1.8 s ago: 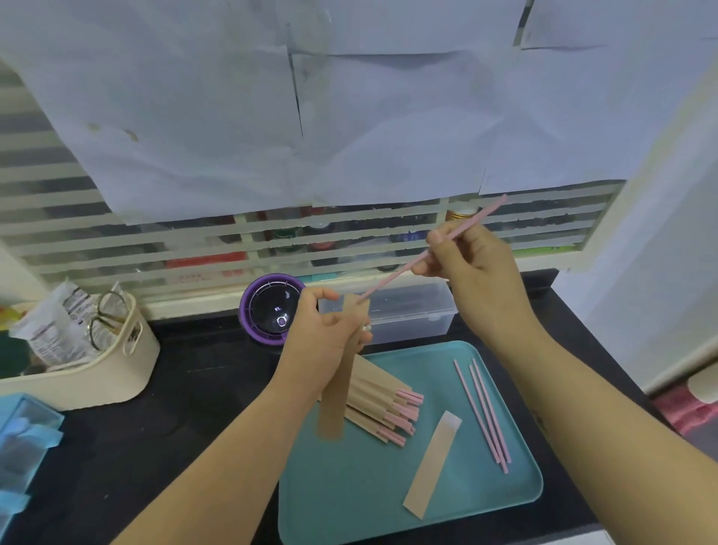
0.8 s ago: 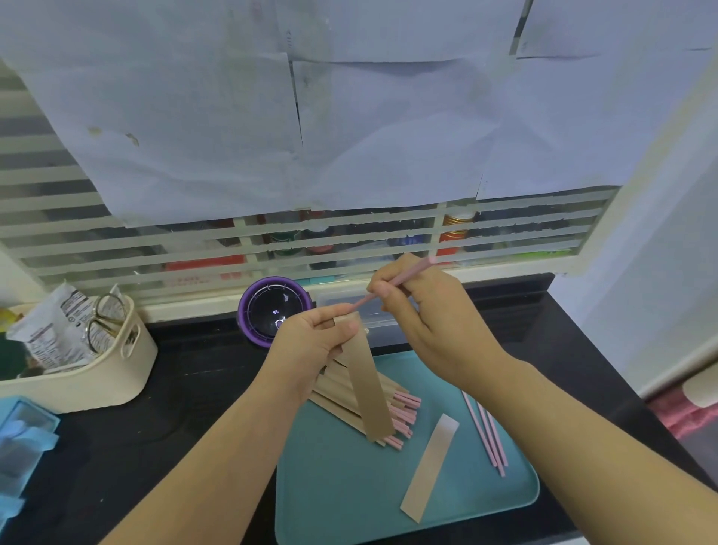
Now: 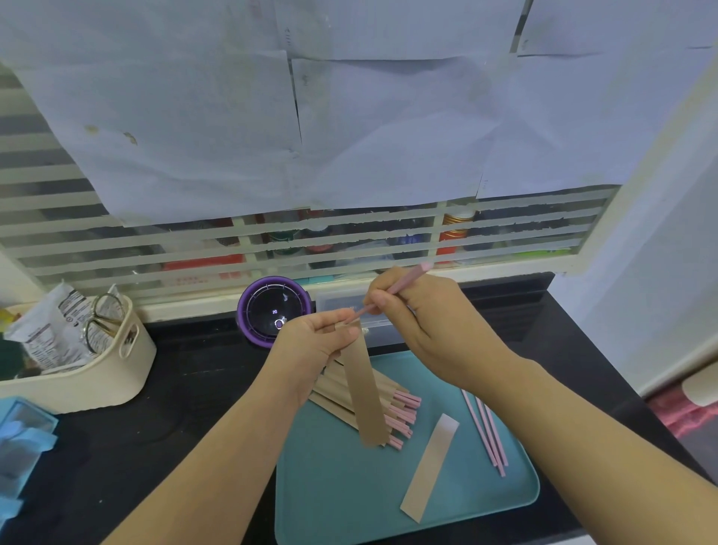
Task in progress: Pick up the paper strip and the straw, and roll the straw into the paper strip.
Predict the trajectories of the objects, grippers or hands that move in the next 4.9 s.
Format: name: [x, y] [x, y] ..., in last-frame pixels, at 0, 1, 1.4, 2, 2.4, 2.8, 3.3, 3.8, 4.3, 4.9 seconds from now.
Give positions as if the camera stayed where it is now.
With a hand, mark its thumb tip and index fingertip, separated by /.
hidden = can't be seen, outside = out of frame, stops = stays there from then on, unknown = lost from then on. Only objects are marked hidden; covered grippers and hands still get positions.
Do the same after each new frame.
brown paper sleeve: [362, 384] [358, 395] [359, 393] [354, 380] [353, 379] [346, 378] [340, 376] [345, 386] [349, 385] [351, 380]
pink straw: [384, 294] [391, 290] [393, 279] [437, 263] [433, 268] [432, 256] [441, 261] [438, 267] [438, 266] [429, 272]
left hand: [358, 333]/[358, 312] [370, 349]/[373, 323] [369, 343]/[370, 326] [383, 339]/[375, 291] [381, 349]/[375, 293] [377, 341]/[379, 307] [372, 338]/[373, 311] [385, 350]/[384, 323] [410, 352]/[398, 324] [407, 336]/[393, 311]
right hand: [375, 289]/[366, 305] [378, 282]/[376, 304] [379, 272]/[375, 290] [397, 287]/[390, 299] [398, 293]/[382, 297] [391, 296]/[374, 297] [389, 296]/[372, 305] [399, 296]/[385, 302] [398, 305]/[380, 305] [428, 231]/[438, 209]

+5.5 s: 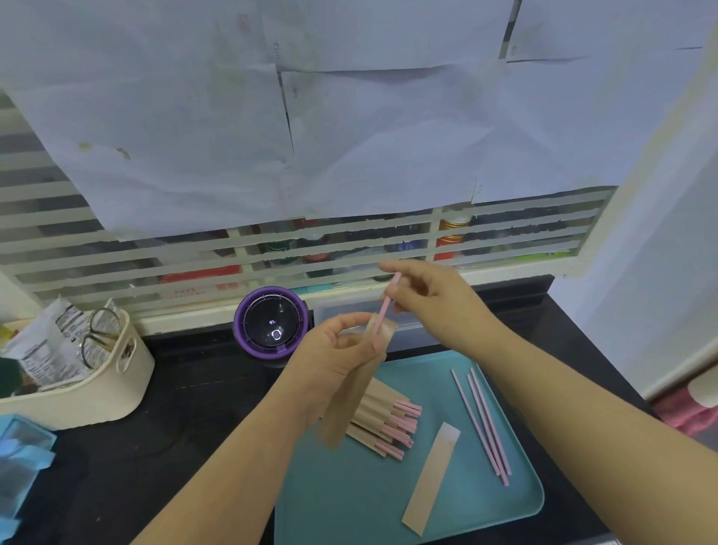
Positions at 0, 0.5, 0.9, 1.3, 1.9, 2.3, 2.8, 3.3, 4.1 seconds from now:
brown paper sleeve: [355, 384] [358, 368] [361, 385] [349, 392] [346, 389] [354, 392] [367, 398] [370, 393] [361, 382]
pink straw: [377, 324] [377, 303] [371, 317] [356, 327] [363, 317] [383, 321] [399, 321] [391, 311] hidden
pink straw: [476, 423] [476, 423] [474, 414] [465, 412] [442, 269] [440, 277] [418, 312] [400, 320] hidden
left hand: [395, 345]/[382, 323] [382, 339]/[380, 328] [376, 360]/[377, 348] [363, 366]/[364, 354] [363, 358]/[368, 351] [374, 363]/[382, 355] [388, 366]/[397, 358] [382, 355]/[397, 350] [394, 421]/[399, 425]
right hand: [388, 281]/[376, 256] [421, 288]/[412, 272] [489, 423]/[481, 419] [466, 414]/[460, 398] [440, 235]/[415, 243] [436, 245]/[415, 259] [410, 283]/[394, 287] [404, 291]/[390, 254] [391, 412]/[393, 408]

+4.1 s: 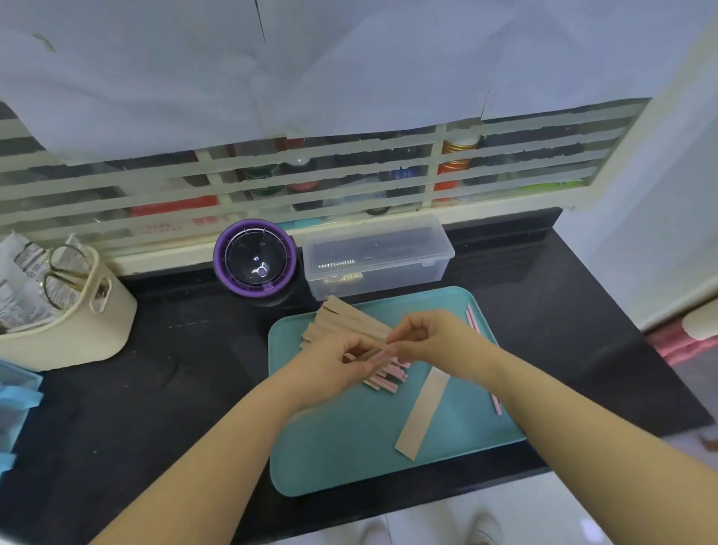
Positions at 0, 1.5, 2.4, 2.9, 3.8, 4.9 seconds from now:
brown paper sleeve: [423, 411] [424, 420] [369, 335] [324, 313] [329, 329] [329, 335]
pink straw: [494, 400] [497, 346] [505, 255] [530, 151] [484, 194] [422, 124]
left hand: [389, 359]/[394, 363] [435, 387]/[445, 375] [414, 305]/[402, 296] [353, 262]/[360, 274] [356, 252]/[368, 258] [377, 284]/[381, 284]
right hand: [386, 350]/[388, 346] [490, 357]/[477, 358] [411, 265]/[437, 251] [490, 124]/[422, 157] [379, 231]/[375, 237] [385, 225]/[387, 232]

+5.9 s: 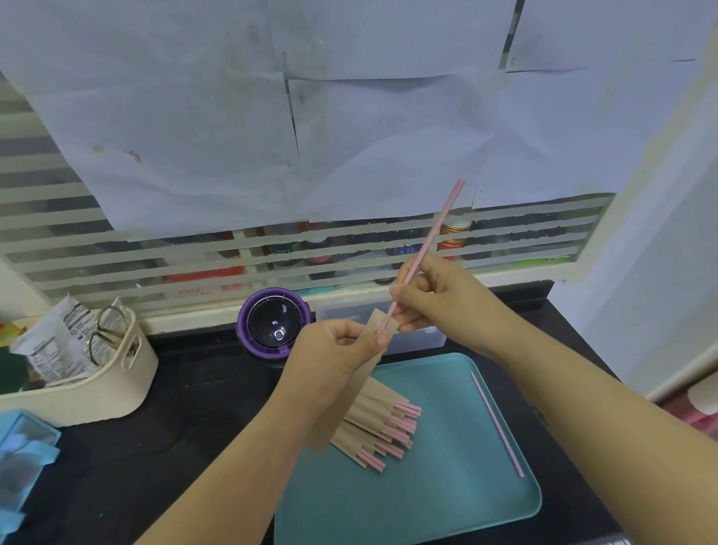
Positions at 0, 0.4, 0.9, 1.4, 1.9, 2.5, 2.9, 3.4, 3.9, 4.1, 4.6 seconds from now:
brown paper sleeve: [352, 382] [354, 382] [356, 386] [360, 389] [359, 390] [356, 391] [361, 390] [357, 391] [356, 397] [357, 399] [420, 433]
pink straw: [421, 257] [427, 260] [427, 255] [432, 250] [435, 252] [441, 253] [431, 254] [419, 249] [419, 278] [422, 278] [412, 285]
left hand: [388, 331]/[386, 342] [384, 347]/[388, 343] [381, 350]/[389, 347] [385, 349]/[395, 346] [383, 346]/[392, 343] [382, 339]/[394, 341] [386, 342]/[397, 343] [389, 341]/[398, 343] [390, 345]/[395, 338] [392, 347]/[394, 336] [404, 361]/[403, 338]
right hand: [391, 287]/[392, 286] [396, 290]/[396, 294] [396, 291]/[394, 294] [399, 286]/[395, 292] [397, 294]/[391, 299] [401, 295]/[394, 299] [397, 293]/[394, 298] [389, 298]/[390, 297] [382, 303]/[391, 313] [380, 305]/[391, 318] [394, 328]/[391, 323]

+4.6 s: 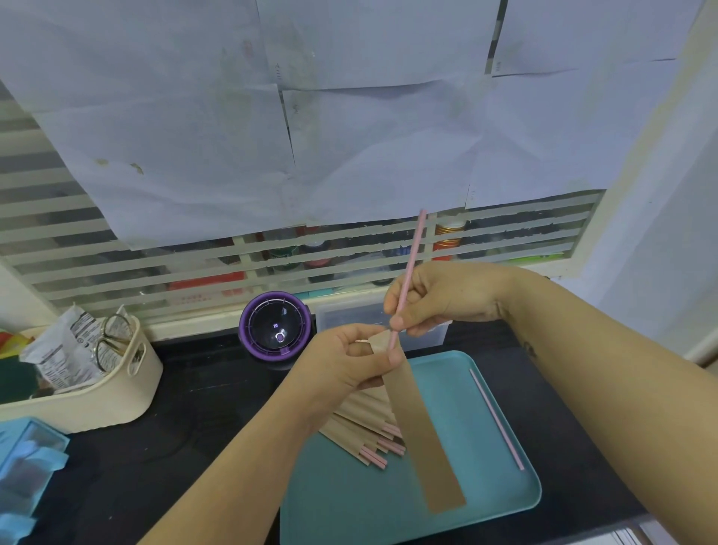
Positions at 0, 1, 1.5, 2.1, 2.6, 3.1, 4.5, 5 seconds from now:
brown paper sleeve: [417, 425] [365, 397] [373, 400] [374, 399] [373, 383] [376, 370] [362, 380] [354, 371]
pink straw: [406, 283] [407, 281] [418, 290] [414, 294] [394, 304] [399, 301] [370, 313] [362, 307]
pink straw: [497, 419] [497, 419] [497, 419] [497, 419] [497, 419] [497, 419] [476, 433] [433, 246]
left hand: [400, 356]/[399, 335] [389, 339]/[398, 345] [401, 351]/[398, 332] [402, 352]/[399, 331] [396, 335]/[391, 319] [397, 346]/[397, 341] [374, 358]/[374, 351] [369, 347]/[368, 344]
right hand: [390, 325]/[387, 321] [388, 315]/[390, 317] [388, 320]/[392, 334] [406, 248]/[409, 229] [384, 268]/[383, 253] [390, 275]/[391, 273] [485, 433]/[470, 420] [427, 241]/[414, 246]

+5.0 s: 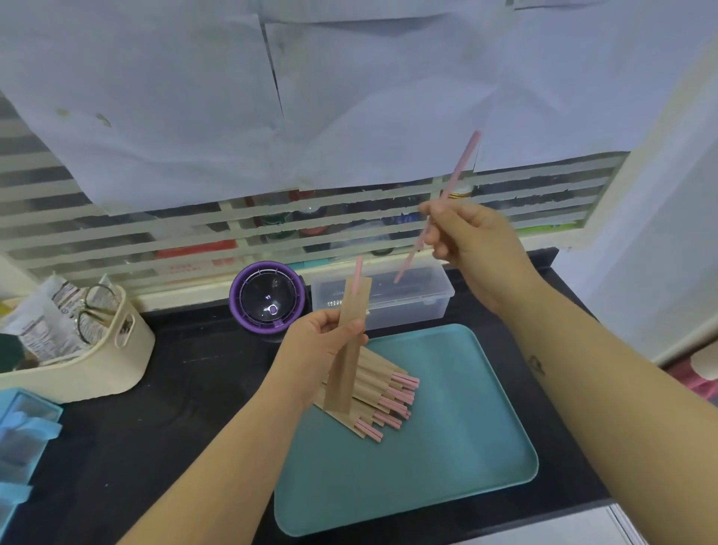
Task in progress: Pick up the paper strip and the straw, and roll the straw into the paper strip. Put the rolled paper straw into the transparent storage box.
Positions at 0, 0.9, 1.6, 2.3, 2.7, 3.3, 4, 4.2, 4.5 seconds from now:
brown paper sleeve: [348, 346] [363, 347] [348, 348] [331, 361] [326, 323] [359, 348] [328, 310] [328, 304] [343, 306]
pink straw: [357, 278] [392, 276] [369, 285] [312, 305] [314, 304] [322, 307] [321, 291] [320, 282] [346, 279]
pink straw: [439, 207] [407, 252] [370, 279] [316, 294] [323, 290] [332, 292] [330, 275] [331, 264] [355, 263]
transparent storage box lid: [381, 284] [381, 284] [381, 284] [381, 284] [381, 284] [398, 281] [397, 276] [396, 267] [392, 267]
left hand: [364, 321]/[364, 317] [387, 330]/[388, 323] [366, 329]/[368, 324] [338, 314]/[343, 318] [341, 305]/[348, 315] [355, 298]/[358, 316] [349, 296]/[356, 312] [347, 291]/[351, 300] [355, 300]/[352, 289]
right hand: [431, 204]/[415, 210] [422, 199]/[439, 164] [397, 267]/[383, 249] [427, 294]/[427, 307] [429, 294]/[425, 305] [444, 289]/[441, 302] [446, 283]/[445, 296] [447, 267]/[443, 276] [433, 267]/[427, 262]

